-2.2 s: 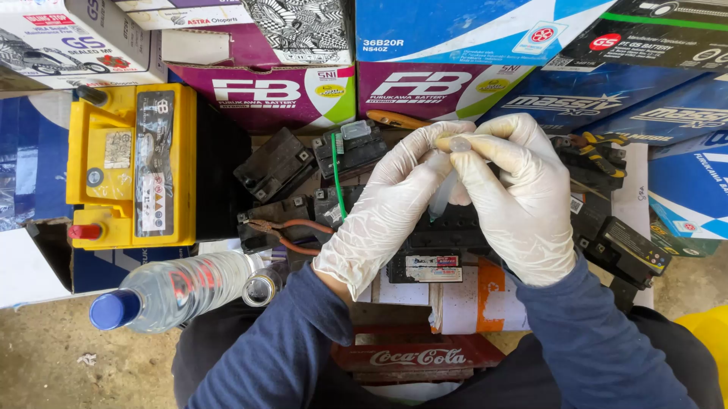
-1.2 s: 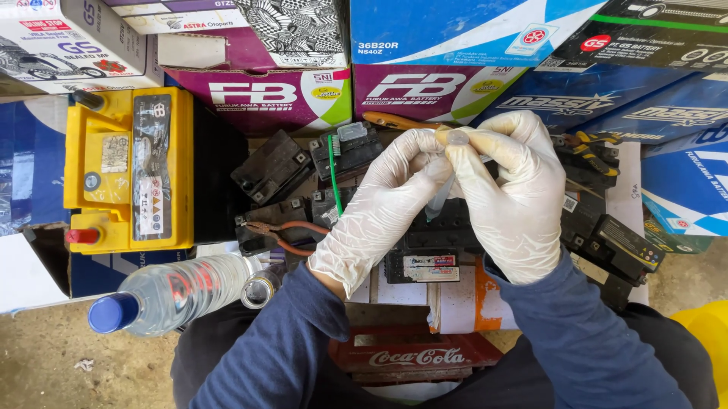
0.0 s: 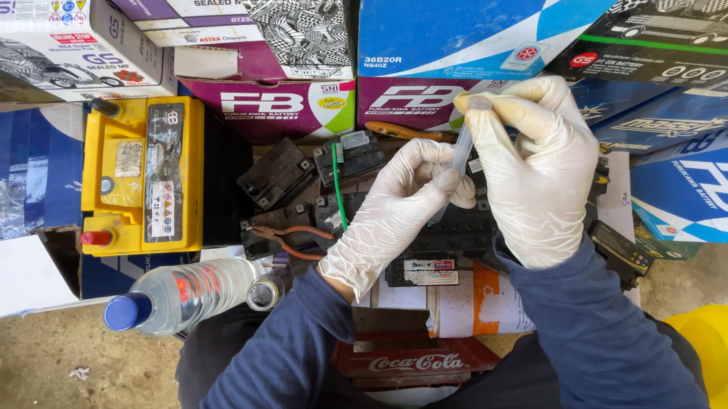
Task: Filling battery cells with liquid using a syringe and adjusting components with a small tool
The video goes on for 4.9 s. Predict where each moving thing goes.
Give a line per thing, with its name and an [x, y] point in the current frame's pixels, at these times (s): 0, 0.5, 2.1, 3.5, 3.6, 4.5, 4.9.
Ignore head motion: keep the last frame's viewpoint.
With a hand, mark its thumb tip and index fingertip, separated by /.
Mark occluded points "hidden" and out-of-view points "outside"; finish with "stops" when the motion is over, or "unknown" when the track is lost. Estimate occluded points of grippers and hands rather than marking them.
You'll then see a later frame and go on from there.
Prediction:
clear plastic syringe: [455, 173] [460, 171] [438, 351] [362, 396] [363, 397] [360, 381] [351, 379]
left hand: [454, 175]/[457, 161] [458, 176]/[464, 164] [440, 382]/[454, 374] [327, 359]/[351, 346] [326, 358]/[352, 345] [331, 349]/[350, 339] [326, 346]/[345, 335]
right hand: [476, 104]/[470, 94] [480, 86]/[474, 81] [487, 381]/[431, 304] outside/[348, 383] outside/[349, 383] outside/[348, 368] outside/[340, 367]

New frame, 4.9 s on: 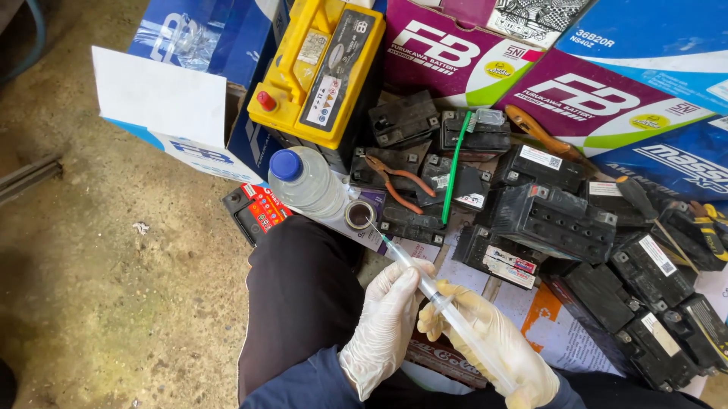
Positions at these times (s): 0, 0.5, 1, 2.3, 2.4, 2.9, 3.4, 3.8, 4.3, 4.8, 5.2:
clear plastic syringe: [440, 301] [438, 293] [437, 288] [593, 248] [673, 246] outside outside outside outside [693, 224] [659, 203]
small black battery with open cell holes: [555, 224] [555, 224] [555, 224] [555, 224] [555, 224] [562, 228] [564, 245] [570, 245] [563, 240] stops
left hand: [414, 271]/[431, 271] [409, 264]/[428, 264] [408, 262]/[426, 261] [497, 337]/[510, 327] [510, 341]/[518, 333] [530, 255]/[548, 164] [546, 282]/[562, 205] [557, 282]/[581, 208] [537, 263]/[557, 200] stops
right hand: [523, 400]/[435, 287] [506, 359]/[431, 274] [484, 331]/[432, 271] [668, 291]/[655, 252] outside outside outside outside outside outside [707, 190]/[673, 161]

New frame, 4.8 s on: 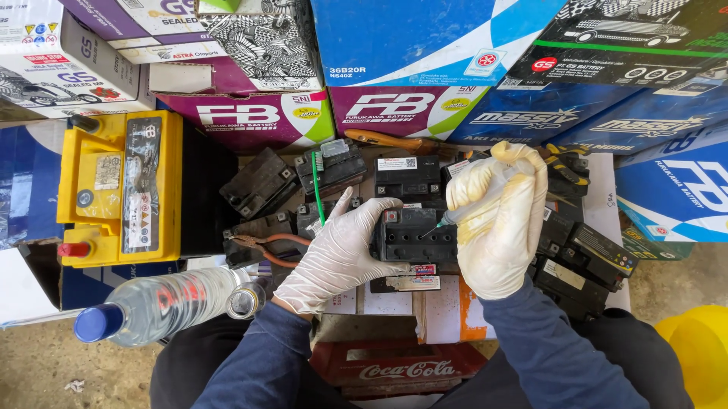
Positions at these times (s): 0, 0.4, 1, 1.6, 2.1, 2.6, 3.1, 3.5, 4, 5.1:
clear plastic syringe: [478, 201] [443, 194] [440, 201] [441, 194] [440, 199] [430, 198] [434, 200] [432, 200] [431, 197] [428, 187]
left hand: [411, 271]/[399, 205] [411, 275]/[402, 205] [408, 277]/[401, 205] [407, 275]/[399, 205] [407, 273]/[398, 205] [410, 267]/[401, 184] [407, 264]/[407, 186] [414, 261]/[406, 181] [432, 217]/[442, 202] [431, 214]/[443, 189]
right hand: [525, 173]/[500, 157] [468, 170]/[439, 149] [452, 178]/[424, 173] [463, 163]/[441, 177] [471, 165]/[440, 184] [450, 161]/[429, 170] [449, 178]/[434, 177] [446, 178]/[428, 181] [440, 175]/[422, 173] [439, 147]/[431, 141]

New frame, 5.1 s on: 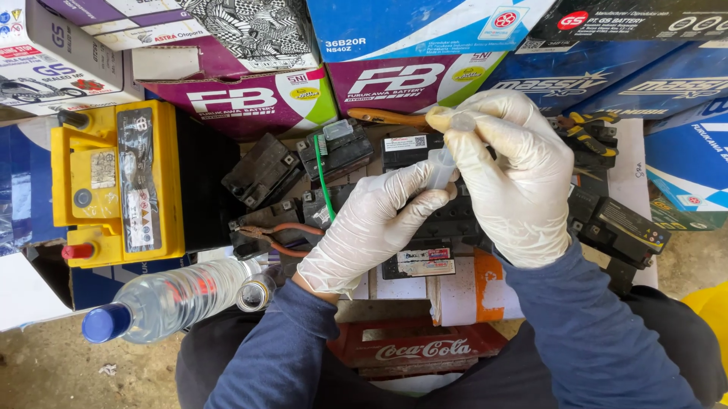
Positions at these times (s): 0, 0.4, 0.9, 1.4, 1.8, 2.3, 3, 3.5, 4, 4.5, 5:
clear plastic syringe: [441, 168] [447, 163] [444, 162] [440, 170] [451, 175] [592, 177] [352, 335] [359, 318] [344, 324] [326, 331] [321, 326]
left hand: [445, 196]/[458, 169] [445, 198]/[457, 174] [441, 199]/[453, 170] [436, 202]/[454, 178] [442, 208]/[459, 191] [415, 279]/[409, 246] [323, 319]/[349, 304] [304, 318]/[330, 323] [306, 316]/[331, 308] [304, 314]/[328, 303] [300, 315]/[328, 307]
right hand: [453, 123]/[444, 116] [463, 103]/[458, 99] [460, 77]/[452, 74] [459, 97]/[445, 77] [468, 146]/[459, 102] [637, 179]/[639, 135] outside/[368, 306] [383, 309]/[358, 291] [378, 328]/[342, 304] [365, 379]/[316, 318] [355, 353]/[327, 309]

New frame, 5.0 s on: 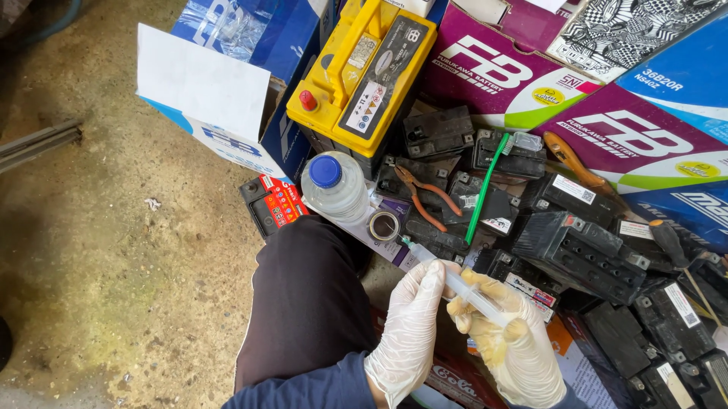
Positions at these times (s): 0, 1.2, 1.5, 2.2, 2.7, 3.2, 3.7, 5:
clear plastic syringe: [458, 286] outside outside outside [695, 237] [650, 239] [673, 244] [651, 228]
left hand: [437, 266]/[459, 275] [549, 286]/[546, 201] [547, 279]/[573, 211] [552, 286]/[575, 222] stops
right hand: [517, 325]/[466, 276] outside outside outside outside/[717, 190] [670, 230]/[646, 199] [704, 234]/[675, 200] [692, 212]/[654, 203]

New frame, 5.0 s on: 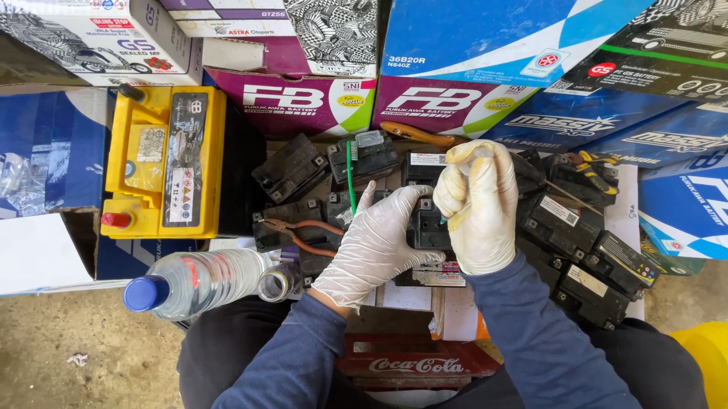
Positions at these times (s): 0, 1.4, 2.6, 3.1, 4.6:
clear plastic syringe: [466, 182] [468, 177] [475, 181] [476, 182] [452, 315]
small black battery with open cell holes: [441, 227] [462, 229] stops
left hand: [439, 262]/[431, 192] [473, 200]/[481, 169] [469, 209]/[481, 185] [467, 213]/[480, 182] [381, 319]/[410, 284]
right hand: [486, 154]/[460, 158] [478, 150]/[470, 145] [514, 127]/[486, 126] [530, 105]/[504, 98] [472, 317]/[467, 311]

